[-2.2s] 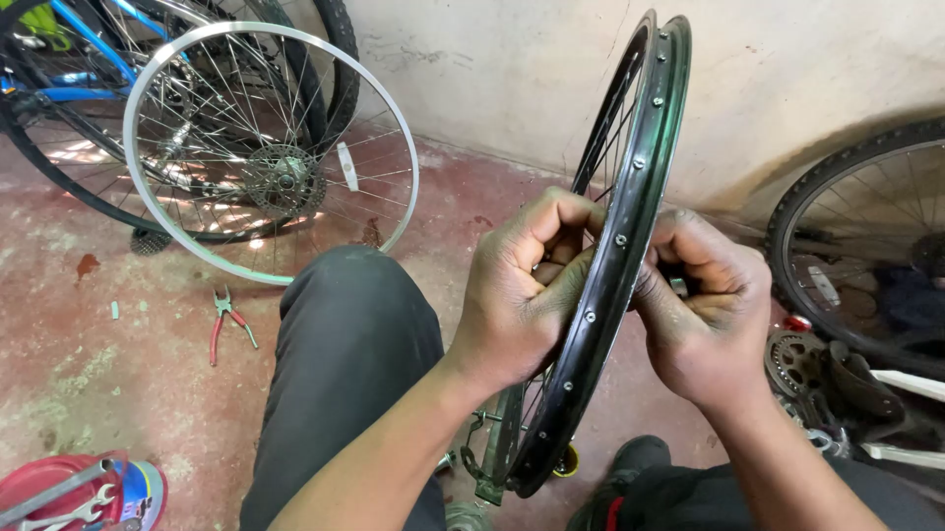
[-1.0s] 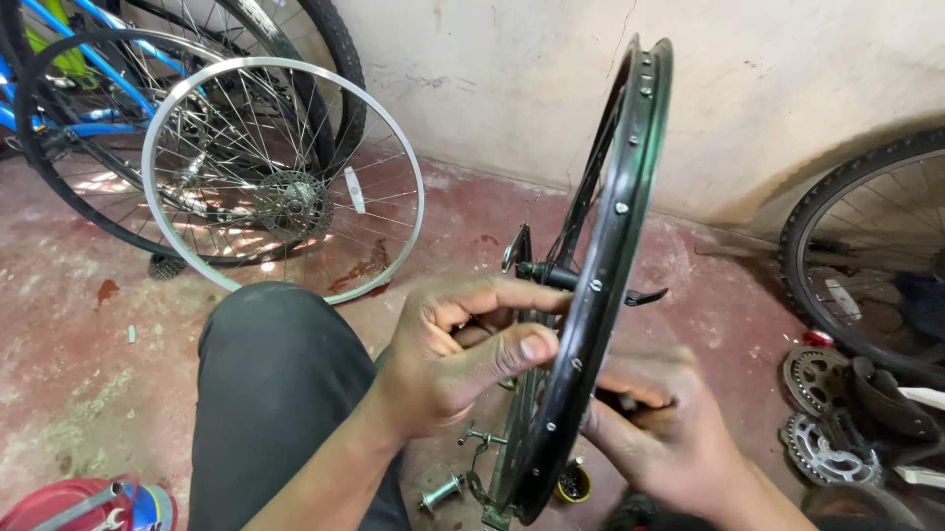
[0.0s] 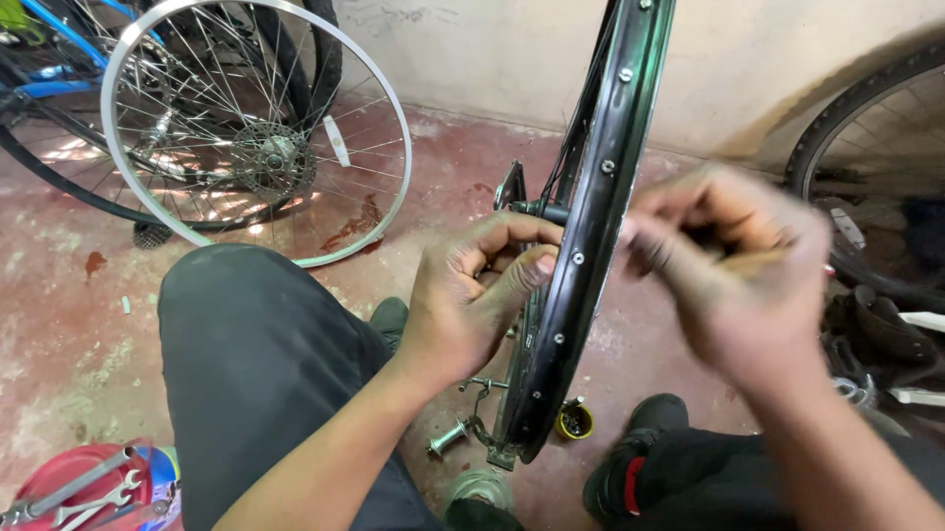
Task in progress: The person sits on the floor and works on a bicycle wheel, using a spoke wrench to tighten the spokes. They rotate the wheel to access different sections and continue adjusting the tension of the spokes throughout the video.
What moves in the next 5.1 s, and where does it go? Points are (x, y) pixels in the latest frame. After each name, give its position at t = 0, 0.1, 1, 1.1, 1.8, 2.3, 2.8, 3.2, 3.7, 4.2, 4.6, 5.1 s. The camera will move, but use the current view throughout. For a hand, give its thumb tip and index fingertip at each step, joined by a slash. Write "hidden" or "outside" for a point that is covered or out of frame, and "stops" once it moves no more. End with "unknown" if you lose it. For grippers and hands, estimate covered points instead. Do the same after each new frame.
black bicycle wheel: (576, 221) (574, 222) (554, 219) (553, 219) (545, 219) (540, 212) (543, 216) (544, 219) stops
handful of silver spoke nipples: hidden hidden (471, 255) (466, 253) hidden hidden hidden (443, 252) (453, 248) (464, 243) hidden hidden
left hand: (554, 268)/(563, 249) (555, 265)/(562, 249) (528, 239)/(537, 223) (524, 235)/(527, 216) (567, 300)/(563, 268) (569, 298)/(571, 253) (525, 300)/(553, 294) (514, 246)/(519, 209) (519, 230)/(521, 271) (539, 237)/(534, 199) (592, 285)/(584, 246) (503, 316)/(510, 287)
right hand: (622, 228)/(633, 224) (632, 213)/(648, 194) (614, 249)/(610, 209) (595, 273)/(610, 218) (595, 261)/(605, 200) (607, 208)/(595, 187) (601, 236)/(594, 236) (615, 213)/(604, 200) (612, 205)/(603, 165) (590, 234)/(577, 184) (566, 272)/(577, 219) (594, 270)/(577, 211)

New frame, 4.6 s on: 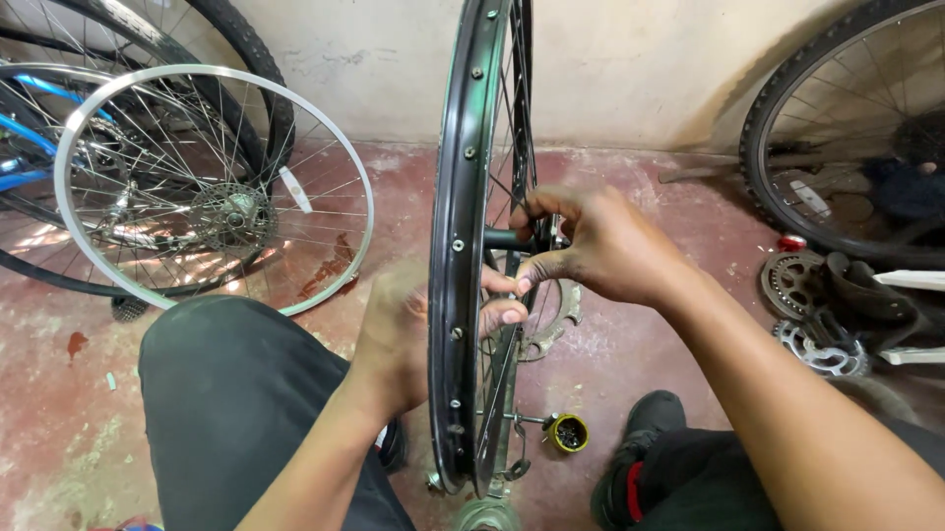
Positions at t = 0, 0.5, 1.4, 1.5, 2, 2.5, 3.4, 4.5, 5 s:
handful of silver spoke nipples: hidden hidden hidden hidden hidden (412, 291) (391, 283) (395, 263) (408, 274)
left hand: (522, 299)/(509, 264) (453, 338)/(456, 309) (448, 265)/(458, 295) (448, 261)/(458, 288) (446, 250)/(461, 247) (497, 280)/(486, 286) (457, 296)/(455, 293) (452, 244)/(455, 231) (484, 264)/(474, 265)
right hand: (511, 287)/(518, 235) (537, 282)/(517, 227) (525, 177)/(533, 198) (525, 179)/(532, 202) (539, 186)/(546, 166) (518, 208)/(518, 211) (531, 167)/(522, 168) (523, 194)/(534, 162) (525, 205)/(520, 190)

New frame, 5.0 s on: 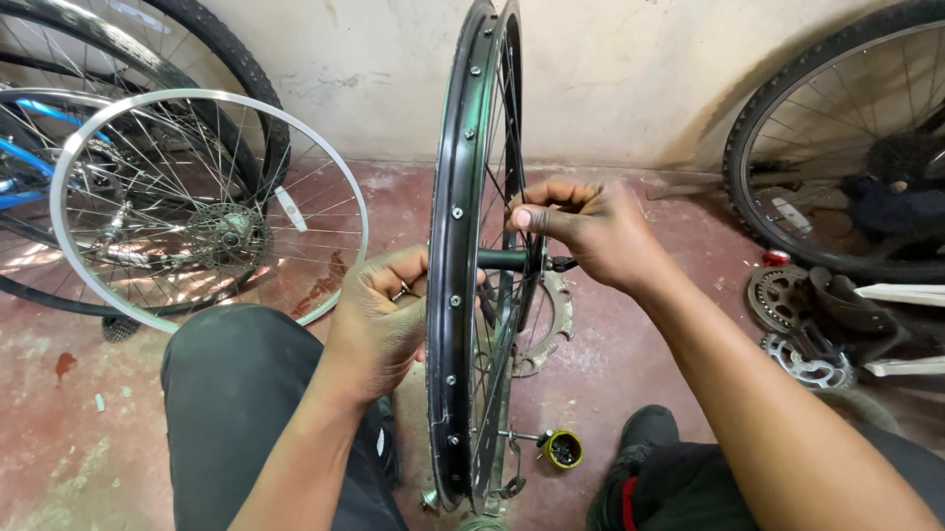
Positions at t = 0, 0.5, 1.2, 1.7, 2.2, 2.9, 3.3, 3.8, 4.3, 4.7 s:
black bicycle wheel: (478, 260) (481, 259) (496, 259) (486, 260) (485, 263) (488, 266) (476, 263) (485, 271) (502, 278) (502, 278)
handful of silver spoke nipples: (402, 291) (372, 278) hidden hidden hidden hidden hidden hidden hidden hidden
left hand: (477, 280)/(467, 281) (428, 263)/(436, 259) (481, 286)/(491, 286) (471, 294)/(478, 285) (480, 314)/(482, 292) (478, 317)/(482, 289) (460, 326)/(487, 294) (426, 309)/(463, 278) (438, 312)/(459, 315) (454, 310)/(472, 317)
right hand: (515, 222)/(511, 207) (512, 238)/(504, 252) (503, 274)/(533, 332) (564, 242)/(593, 306) (488, 371)/(521, 394) (517, 286)/(531, 251) (480, 328)/(464, 297) (568, 278)/(597, 260) (586, 388)/(586, 382) (579, 416)/(575, 413)

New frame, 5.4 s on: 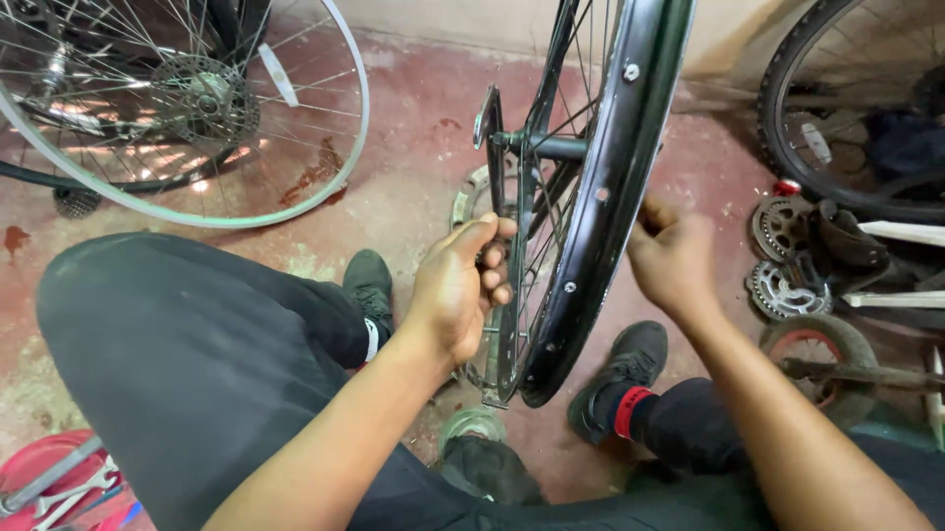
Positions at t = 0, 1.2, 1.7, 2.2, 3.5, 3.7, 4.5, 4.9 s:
black bicycle wheel: (591, 162) (560, 151) (579, 141) (576, 152) (586, 137) (580, 132) stops
handful of silver spoke nipples: hidden hidden hidden hidden (443, 230) (458, 226) (465, 239) (461, 241)
left hand: (489, 215)/(510, 228) (534, 225)/(535, 193) (580, 253)/(615, 227) (604, 275)/(612, 237) (420, 187)/(485, 161) (435, 186)/(500, 149) (444, 198)/(507, 158) (423, 191)/(505, 155)
right hand: (620, 217)/(611, 205) (619, 220)/(613, 256) (592, 189)/(602, 243) (608, 218)/(598, 197) (602, 239)/(618, 212) (559, 250)/(567, 227) (517, 264)/(504, 225) (522, 270)/(514, 239)

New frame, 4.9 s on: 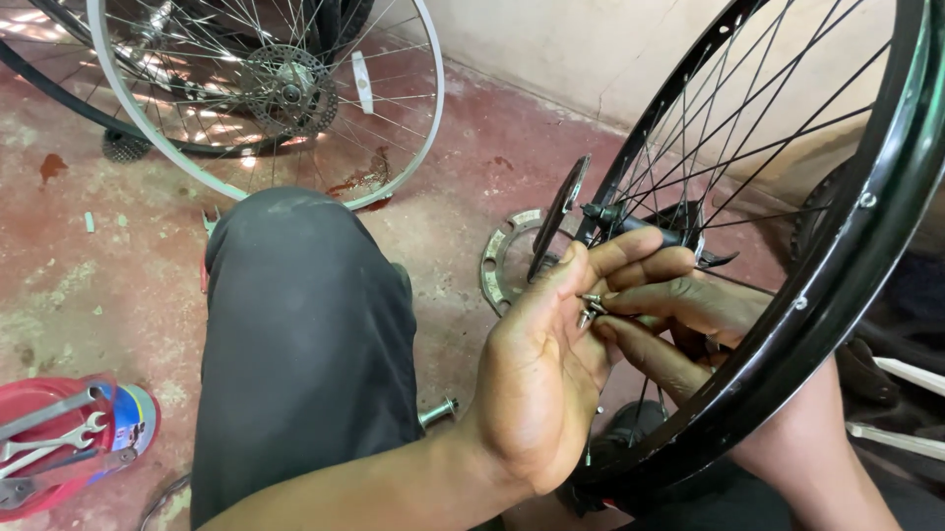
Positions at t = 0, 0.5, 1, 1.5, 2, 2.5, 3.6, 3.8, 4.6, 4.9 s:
handful of silver spoke nipples: (589, 310) (595, 306) (597, 300) (577, 295) (560, 292) hidden hidden hidden hidden hidden
left hand: (567, 252)/(656, 240) (563, 248)/(658, 238) (571, 256)/(667, 244) (565, 261)/(640, 253) (552, 243)/(598, 246) (616, 281)/(623, 306) (646, 296)/(655, 283) (648, 298)/(659, 285) (659, 302)/(667, 279) (648, 302)/(662, 280)
right hand: (623, 346)/(620, 313) (629, 346)/(629, 313) (626, 348)/(614, 318) (619, 342)/(609, 315) (619, 327)/(629, 305) (653, 300)/(657, 273) (668, 279)/(659, 287) (667, 280)/(661, 284) (664, 283)/(657, 290) (663, 288)/(658, 279)

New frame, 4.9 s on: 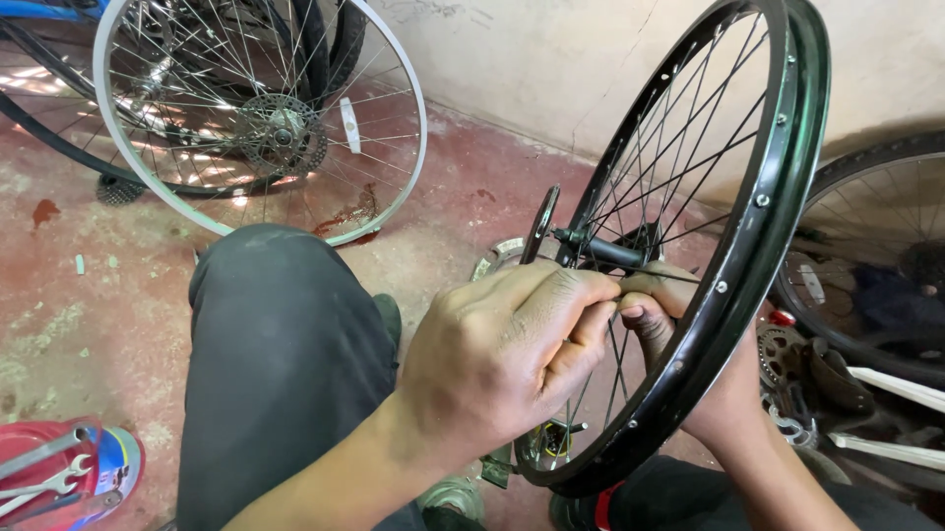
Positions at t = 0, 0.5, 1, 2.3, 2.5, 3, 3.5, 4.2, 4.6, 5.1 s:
black bicycle wheel: (667, 254) (668, 255) (666, 254) (666, 254) (662, 253) (661, 252) (694, 262) (728, 259) (726, 257) (739, 268)
single silver spoke nipple: (620, 296) (623, 297) (625, 299) (635, 311) (627, 308) hidden hidden hidden hidden hidden
left hand: (598, 307)/(606, 287) (622, 321)/(624, 296) (611, 315)/(616, 302) (639, 318)/(628, 310) (637, 322)/(649, 279) (634, 336)/(638, 312) (688, 376)/(717, 340) (716, 372)/(750, 336) (695, 345)/(734, 321) (711, 348)/(746, 327)
right hand: (626, 300)/(623, 292) (632, 294)/(625, 309) (630, 297)/(630, 310) (639, 315)/(625, 308) (642, 325)/(637, 296) (624, 333)/(634, 311) (668, 340)/(626, 311) (679, 372)/(678, 348) (672, 361)/(675, 345) (693, 354)/(702, 352)

